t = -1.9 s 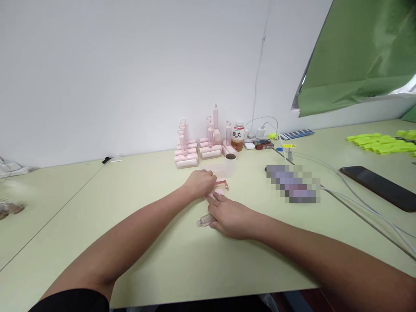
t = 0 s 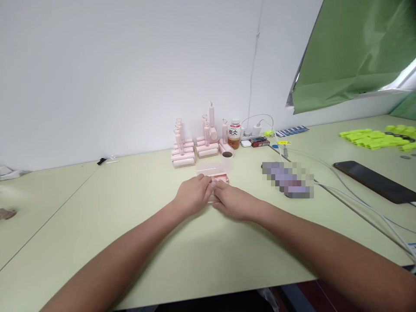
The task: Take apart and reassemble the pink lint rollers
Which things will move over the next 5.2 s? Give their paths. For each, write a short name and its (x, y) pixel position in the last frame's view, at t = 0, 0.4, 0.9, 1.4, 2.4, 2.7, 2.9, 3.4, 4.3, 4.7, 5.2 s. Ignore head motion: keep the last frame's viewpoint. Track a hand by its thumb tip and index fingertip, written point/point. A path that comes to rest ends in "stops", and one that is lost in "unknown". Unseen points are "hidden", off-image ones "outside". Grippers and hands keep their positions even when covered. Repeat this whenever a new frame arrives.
translucent pink handle tube: (212, 199) (201, 195) (208, 207) (188, 198) (209, 186) (233, 171) (235, 168) (232, 167) stops
pink heart-shaped handle cap: hidden (218, 194) (218, 202) (233, 174) hidden hidden hidden hidden (234, 174) stops
pink heart-shaped handle cap: (211, 104) (211, 104) (211, 104) (211, 104) (211, 104) (211, 104) (211, 104) (211, 104) (211, 104) (211, 104) (219, 85)
left hand: (213, 185)/(210, 188) (196, 197)/(196, 200) (212, 216)/(205, 215) (197, 197)/(197, 197) (206, 198)/(193, 201) (209, 202)/(207, 196) (206, 201)/(205, 200) (209, 206)/(208, 206) (211, 208)/(211, 209) stops
right hand: (215, 203)/(213, 198) (212, 201)/(213, 198) (205, 206)/(221, 215) (226, 172)/(239, 181) (220, 182)/(219, 176) (229, 169)/(232, 170) (235, 163)/(241, 166) (227, 167)/(234, 170) (236, 134)/(235, 139) (214, 109)/(213, 104) (209, 111)/(210, 111)

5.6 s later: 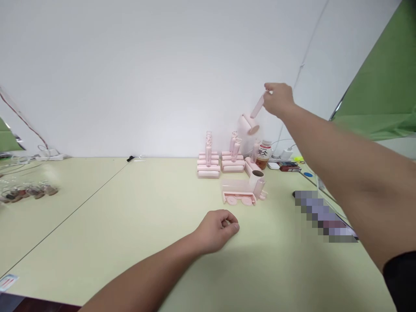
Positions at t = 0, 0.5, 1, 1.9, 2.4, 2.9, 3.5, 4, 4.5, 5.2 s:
pink roller head frame: (248, 124) (226, 196) (280, 199) (257, 205) (234, 233) (229, 240) (235, 233) stops
translucent pink handle tube: (258, 106) (248, 185) (322, 202) (290, 204) (253, 268) (238, 277) (233, 260) stops
pink heart-shaped handle cap: (268, 91) (274, 175) (393, 209) (327, 206) outside outside (233, 302) stops
clear roller cover: (244, 127) (214, 201) (209, 187) (213, 185) (208, 187) stops
white adhesive roll: hidden hidden (264, 196) (244, 203) (231, 218) (228, 224) (217, 204) (225, 219) (225, 219) (202, 177)
pink round end cap: hidden hidden hidden hidden hidden hidden (225, 196) (241, 218) (243, 215) (218, 214)
left hand: (237, 226)/(237, 230) (221, 194)/(223, 189) (219, 188)/(213, 180) (218, 185)/(216, 175) (239, 234)/(240, 216) (236, 239)/(234, 232) (223, 212)/(222, 196) (228, 230)/(230, 214) (230, 228)/(232, 212) (208, 182)/(197, 170)
right hand: (262, 95)/(260, 96) (268, 176)/(275, 162) (290, 191)/(289, 199) (266, 199)/(265, 199) (252, 218)/(245, 208) (238, 230)/(246, 221) (246, 224)/(244, 218) (245, 223)/(234, 208) (248, 220)/(237, 210) (209, 203)/(212, 210)

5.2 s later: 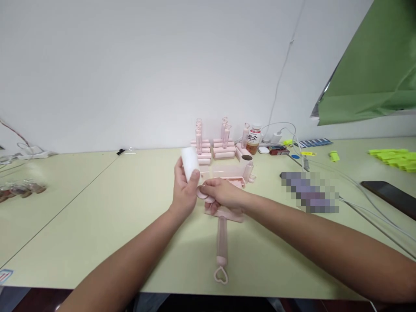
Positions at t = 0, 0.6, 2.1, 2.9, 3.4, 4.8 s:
pink roller head frame: (224, 214) (224, 214) (220, 212) (220, 214) (215, 208) (209, 217)
translucent pink handle tube: (222, 237) (222, 237) (222, 239) (222, 241) (227, 235) (225, 216)
pink heart-shaped handle cap: (221, 273) (221, 273) (221, 275) (223, 278) (241, 270) hidden
white adhesive roll: (190, 164) (165, 163) (176, 167) stops
pink round end cap: (209, 198) hidden (204, 186) stops
pink round end cap: (202, 192) (191, 193) hidden hidden (194, 186) (194, 186)
left hand: (196, 168)/(186, 157) (175, 168)/(165, 164) (197, 195)/(199, 191) (196, 194)/(198, 196) (216, 212)/(212, 214) (217, 216)/(217, 213)
right hand: (199, 189)/(202, 195) (195, 189)/(197, 190) (216, 211)/(213, 201) (223, 215)/(222, 220) (223, 207)/(218, 205) (223, 225)/(229, 226)

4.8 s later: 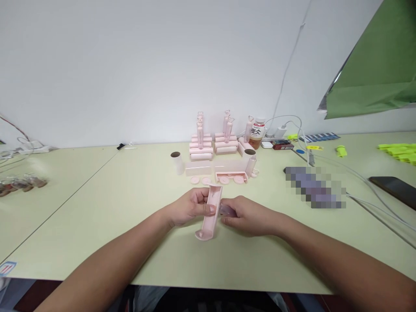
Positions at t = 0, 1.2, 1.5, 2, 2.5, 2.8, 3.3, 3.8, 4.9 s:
pink roller head frame: (211, 212) (204, 185) (202, 186) (201, 184) (200, 183) (200, 182) stops
translucent pink handle tube: (227, 211) (191, 223) (190, 220) (192, 218) (195, 219) (196, 215) (198, 213) (202, 201) (202, 199)
pink round end cap: (206, 180) hidden hidden (203, 188) (208, 182) stops
left hand: (219, 211)/(219, 208) (200, 183)/(198, 186) (197, 184)/(195, 189) (192, 184)/(193, 185) (193, 185)/(193, 186) (194, 186)/(196, 180) (189, 185)/(188, 180) (189, 183)/(187, 181) (178, 165)/(177, 153)
right hand: (225, 220)/(230, 221) (194, 234)/(185, 218) (193, 229)/(183, 215) (194, 226)/(187, 212) (197, 229)/(188, 213) (198, 223)/(190, 210) (200, 222)/(193, 209) (205, 209)/(200, 204) (204, 207)/(199, 202)

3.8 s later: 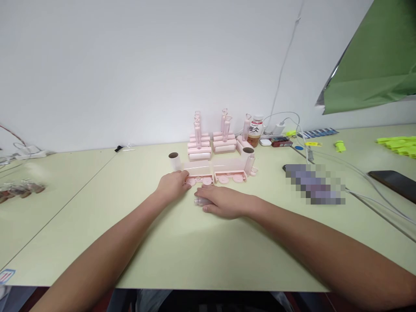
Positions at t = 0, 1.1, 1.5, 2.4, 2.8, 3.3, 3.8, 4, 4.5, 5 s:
translucent pink handle tube: (202, 201) (201, 200) (216, 203) (200, 193) (198, 193) (198, 190) (177, 174) (172, 169) (175, 166) (176, 168)
pink heart-shaped handle cap: hidden hidden hidden (221, 206) (219, 205) (214, 201) (215, 208) (213, 208) (184, 155) (174, 155)
left hand: (188, 183)/(186, 182) (177, 165)/(175, 154) (212, 191)/(208, 197) (199, 186)/(196, 203) (195, 183)/(196, 203) (191, 177)/(193, 196) unknown
right hand: (205, 209)/(199, 204) (204, 208)/(198, 202) (210, 211)/(215, 212) (215, 207)/(227, 220) (215, 207)/(224, 222) (214, 204)/(220, 219) (210, 213)/(220, 215) (210, 213)/(219, 213) (185, 155)/(189, 160) (177, 160)/(179, 160)

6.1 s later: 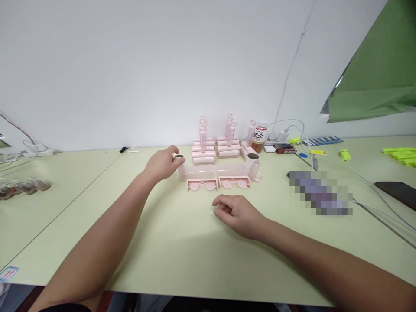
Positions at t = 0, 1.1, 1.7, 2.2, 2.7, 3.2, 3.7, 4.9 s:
pink heart-shaped handle cap: (177, 157) (175, 174) (176, 176) stops
pink lint roller: (248, 150) (248, 150) (247, 150) (252, 113) (235, 177) (250, 166) (248, 168) (241, 173)
clear roller cover: hidden hidden hidden (243, 115) (201, 180) (214, 197) (205, 190) (201, 186)
left hand: (183, 158)/(177, 158) (178, 178)/(175, 179) (164, 156)/(161, 162) (186, 155)/(184, 163) (209, 180)/(208, 174) (214, 207)/(213, 193) (206, 199)/(209, 184) (174, 183)/(172, 175)
right hand: (215, 212)/(213, 211) (265, 147)/(265, 151) (246, 131)/(252, 133) (293, 80)/(292, 90) (263, 170)/(258, 172) (277, 157)/(274, 162) (274, 158)/(270, 163) (266, 162)/(261, 167)

